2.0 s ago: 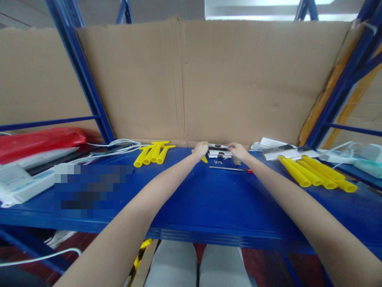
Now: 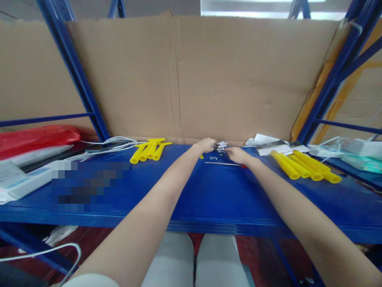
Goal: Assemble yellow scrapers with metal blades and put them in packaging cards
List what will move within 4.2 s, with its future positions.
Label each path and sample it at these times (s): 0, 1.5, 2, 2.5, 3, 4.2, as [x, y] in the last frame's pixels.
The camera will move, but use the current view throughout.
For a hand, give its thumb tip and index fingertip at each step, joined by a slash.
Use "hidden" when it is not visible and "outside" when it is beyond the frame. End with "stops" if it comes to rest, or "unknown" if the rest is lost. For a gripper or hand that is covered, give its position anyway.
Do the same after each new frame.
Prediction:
left hand: [211, 147]/[216, 146] [210, 147]/[215, 146] [209, 149]/[213, 149] [211, 150]/[213, 150] [210, 149]/[211, 149] [193, 156]/[195, 155]
right hand: [229, 153]/[221, 153] [220, 152]/[213, 152] [220, 154]/[215, 156] [224, 155]/[216, 157] [227, 155]/[218, 158] [237, 148]/[228, 147]

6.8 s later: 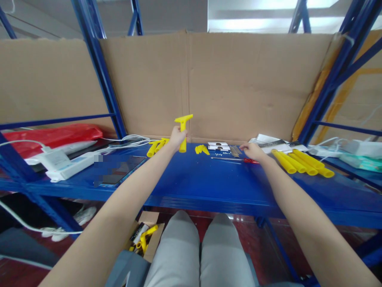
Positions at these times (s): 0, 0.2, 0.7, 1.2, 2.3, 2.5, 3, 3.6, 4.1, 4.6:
yellow T-shaped scraper handle: [183, 132] [184, 142] [183, 167] [188, 168] [188, 167] [187, 167] [188, 168] [189, 166] [191, 168] [192, 168]
metal scraper blade: hidden hidden hidden hidden [238, 150] [240, 137] [207, 153] [208, 153] [210, 156] [213, 160]
left hand: [186, 133]/[185, 128] [190, 143]/[187, 135] [192, 161]/[193, 148] [196, 161]/[195, 150] [196, 161]/[195, 150] [196, 161]/[196, 150] [198, 160]/[200, 148] [198, 163]/[206, 152] [198, 166]/[209, 156] [200, 168]/[211, 158]
right hand: [245, 149]/[237, 148] [244, 149]/[237, 149] [232, 153]/[236, 153] [231, 154]/[236, 152] [237, 147]/[240, 146] [239, 137]/[239, 140] [211, 155]/[213, 157] [213, 158]/[216, 160] [216, 164]/[217, 164] [208, 158]/[212, 159]

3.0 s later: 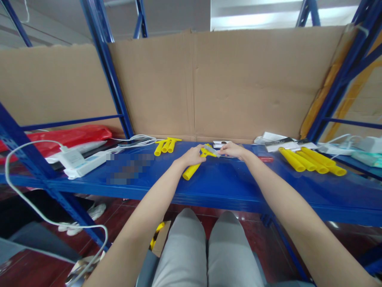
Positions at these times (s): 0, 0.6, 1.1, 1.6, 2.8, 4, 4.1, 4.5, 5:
yellow T-shaped scraper handle: [194, 166] [196, 164] [198, 166] [198, 166] [201, 163] stops
metal scraper blade: [213, 151] [213, 151] [216, 154] [219, 158] [221, 156] [215, 148] [215, 150] [215, 152] [216, 153]
left hand: [204, 158]/[205, 146] [204, 161]/[211, 150] [205, 164]/[214, 154] [206, 166]/[217, 156] [209, 163]/[219, 152] [204, 157]/[213, 150] [204, 158]/[213, 151] [203, 160]/[213, 154] [204, 161]/[214, 154]
right hand: [216, 153]/[219, 155] [219, 156]/[222, 158] [222, 162]/[223, 162] [214, 156]/[218, 157] [214, 147]/[218, 150] [213, 155]/[216, 154] [212, 158]/[217, 156] [215, 155]/[218, 156] [217, 154]/[218, 155]

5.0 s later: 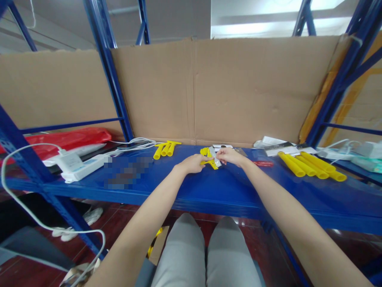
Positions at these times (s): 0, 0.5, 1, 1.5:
right hand: [217, 158]/[218, 159] [219, 151]/[220, 150] [218, 160]/[220, 152] [215, 159]/[220, 156]

